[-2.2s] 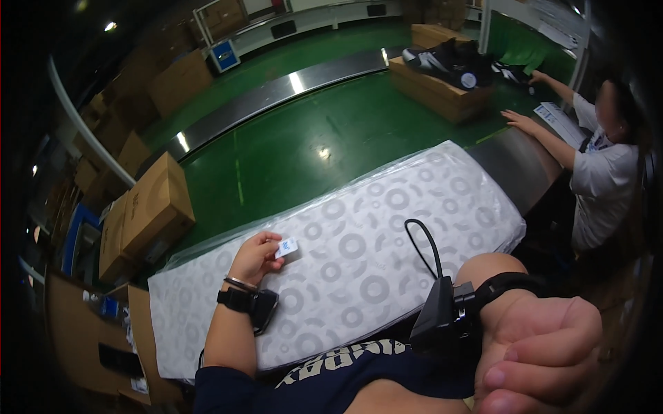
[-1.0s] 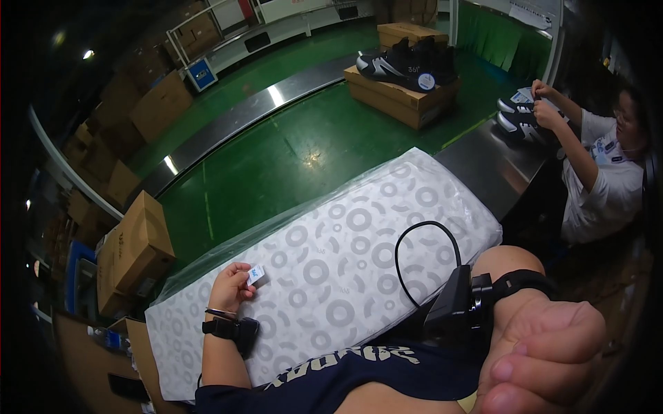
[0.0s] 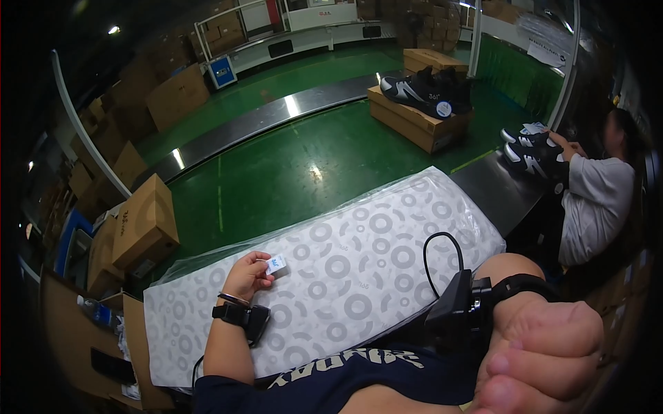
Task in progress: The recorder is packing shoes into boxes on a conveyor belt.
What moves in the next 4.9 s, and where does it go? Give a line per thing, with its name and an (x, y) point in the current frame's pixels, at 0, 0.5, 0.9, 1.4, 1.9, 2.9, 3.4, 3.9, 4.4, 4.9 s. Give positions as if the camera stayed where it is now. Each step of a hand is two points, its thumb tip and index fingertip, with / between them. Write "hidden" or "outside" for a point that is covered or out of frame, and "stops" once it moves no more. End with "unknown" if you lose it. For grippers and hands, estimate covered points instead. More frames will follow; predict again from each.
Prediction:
black and silver sneaker: (414, 93) (414, 93) (414, 93) (414, 93) (414, 93) (414, 93) (414, 93) (414, 93) (398, 96) (367, 111)
right hand: outside/(467, 403) outside/(464, 407) (481, 394)/(484, 388) (477, 396)/(480, 389) (454, 408)/(468, 398) outside/(464, 405) (461, 396)/(470, 390) (420, 188)/(431, 186) (415, 118)/(427, 125) (367, 101)/(371, 86)

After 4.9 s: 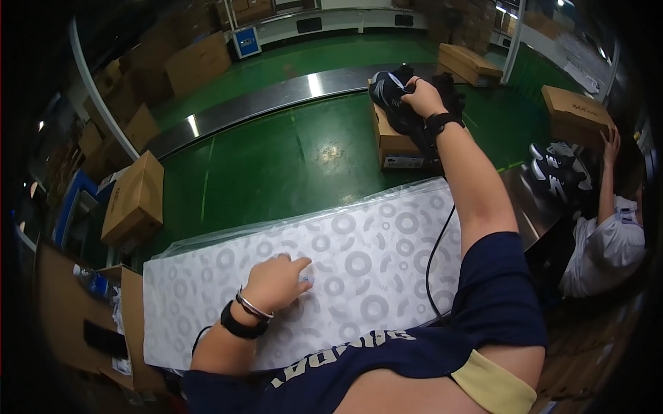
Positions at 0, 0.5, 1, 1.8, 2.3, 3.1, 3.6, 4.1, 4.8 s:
small white and blue packet: (284, 257) (284, 297) hidden hidden hidden hidden hidden hidden hidden
black and silver sneaker: (402, 106) (274, 200) (307, 284) (278, 301) hidden hidden hidden hidden hidden
black and silver sneaker: (450, 93) (450, 93) (450, 93) (450, 93) (450, 93) (363, 278) (372, 315) (372, 315) hidden
brown cardboard shoebox: (402, 143) (402, 143) (402, 143) (402, 143) (402, 143) (402, 143) (402, 143) (402, 143) (380, 135)
patterned white tissue sheet: (329, 271) (329, 271) (281, 294) (252, 299) (358, 267) (316, 297) (321, 280) (391, 239) (343, 278)
left hand: (305, 286)/(306, 264) (271, 219)/(277, 194) (190, 343)/(173, 333) (181, 312)/(158, 275) (316, 287)/(315, 247) (315, 287)/(315, 245) (166, 364)/(180, 333) (180, 256)/(237, 213) (283, 235)/(273, 191)
right hand: (403, 96)/(408, 81) (301, 109)/(293, 96) (293, 224)/(300, 212) (215, 218)/(221, 188) (418, 212)/(417, 199) (379, 353)/(374, 340) (488, 257)/(488, 251) (418, 308)/(418, 301) (399, 161)/(399, 123)

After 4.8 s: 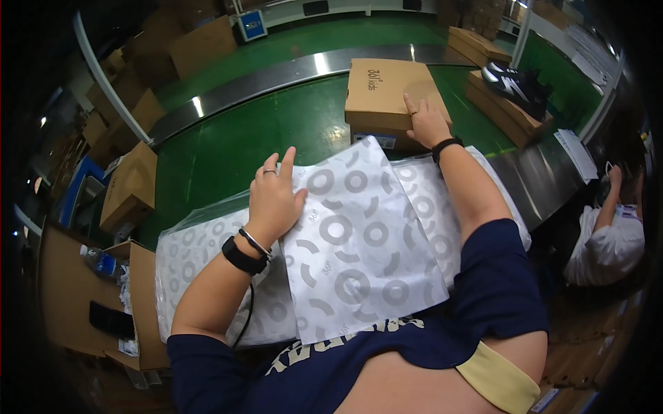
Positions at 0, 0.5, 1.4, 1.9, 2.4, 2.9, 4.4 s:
black and silver sneaker: hidden hidden (287, 169) (302, 116) hidden hidden hidden
black and silver sneaker: hidden hidden (417, 158) (367, 104) hidden hidden hidden
brown cardboard shoebox: (394, 101) (349, 114) (359, 133) (366, 146) (337, 124) (325, 126) (291, 121)
patterned white tissue sheet: (357, 240) (355, 236) (353, 168) (334, 88) (319, 120) hidden hidden
black and silver sneaker: (513, 90) (513, 90) (513, 90) (513, 90) (513, 90) (513, 90) (428, 76)
left hand: (300, 191)/(291, 147) (305, 184)/(309, 155) (245, 179)/(276, 117) (289, 81)/(296, 92) (278, 127)/(257, 125) (286, 148)/(272, 125) unknown
right hand: (412, 126)/(411, 89) (440, 98)/(429, 103) (467, 95)/(442, 95) (380, 70)/(372, 82) (418, 138)/(425, 122) (401, 117)/(404, 93) (445, 73)/(447, 56)

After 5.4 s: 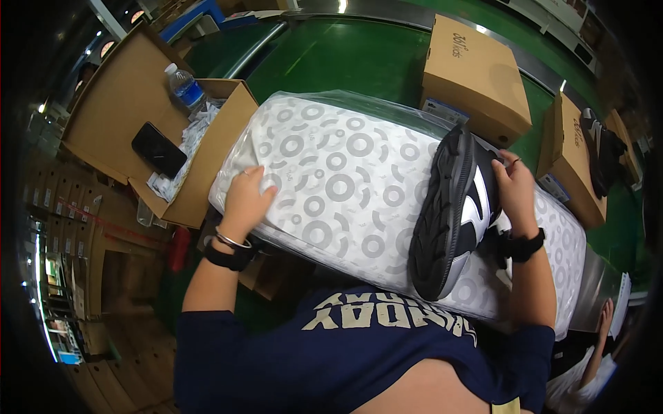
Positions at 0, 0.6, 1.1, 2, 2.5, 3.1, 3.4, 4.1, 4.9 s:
black and silver sneaker: (603, 150) (603, 150) (605, 153) (541, 250) (506, 241) (503, 258) (503, 258) hidden hidden
brown cardboard shoebox: (567, 157) (567, 157) (567, 157) (567, 157) (567, 157) (567, 157) (567, 157) (559, 137) (503, 114)
patterned white tissue sheet: (357, 186) (449, 207) (438, 214) (439, 219) (431, 205) (435, 218) (489, 222) (462, 217) (481, 193)
left hand: (271, 187)/(262, 169) (455, 220)/(481, 182) (443, 237)/(469, 206) (459, 226)/(482, 190) (460, 220)/(482, 190) (462, 220)/(487, 188) (516, 115)/(495, 124) (450, 155)/(459, 137) (460, 198)/(453, 127)
right hand: (493, 163)/(501, 154) (532, 234)/(534, 221) (585, 153)/(595, 145) (525, 339)/(554, 272) (484, 307)/(488, 293) (563, 299)/(566, 294) (478, 324)/(491, 312) (560, 164)/(586, 144) (526, 256)/(525, 214)

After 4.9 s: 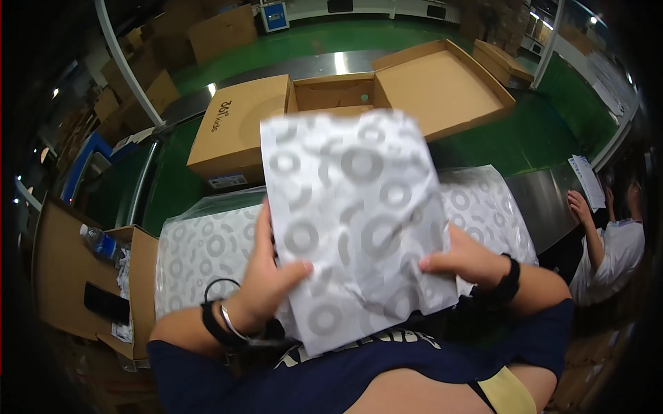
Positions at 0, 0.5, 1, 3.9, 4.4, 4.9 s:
patterned white tissue sheet: (354, 223) (336, 111) (331, 115) hidden hidden hidden
left hand: (309, 255)/(284, 191) (280, 125)/(282, 120) (134, 267)/(131, 269) outside outside (511, 369)/(520, 350)
right hand: (417, 257)/(405, 214) (365, 135)/(367, 121) (402, 177)/(398, 181) (545, 376)/(526, 365) unknown

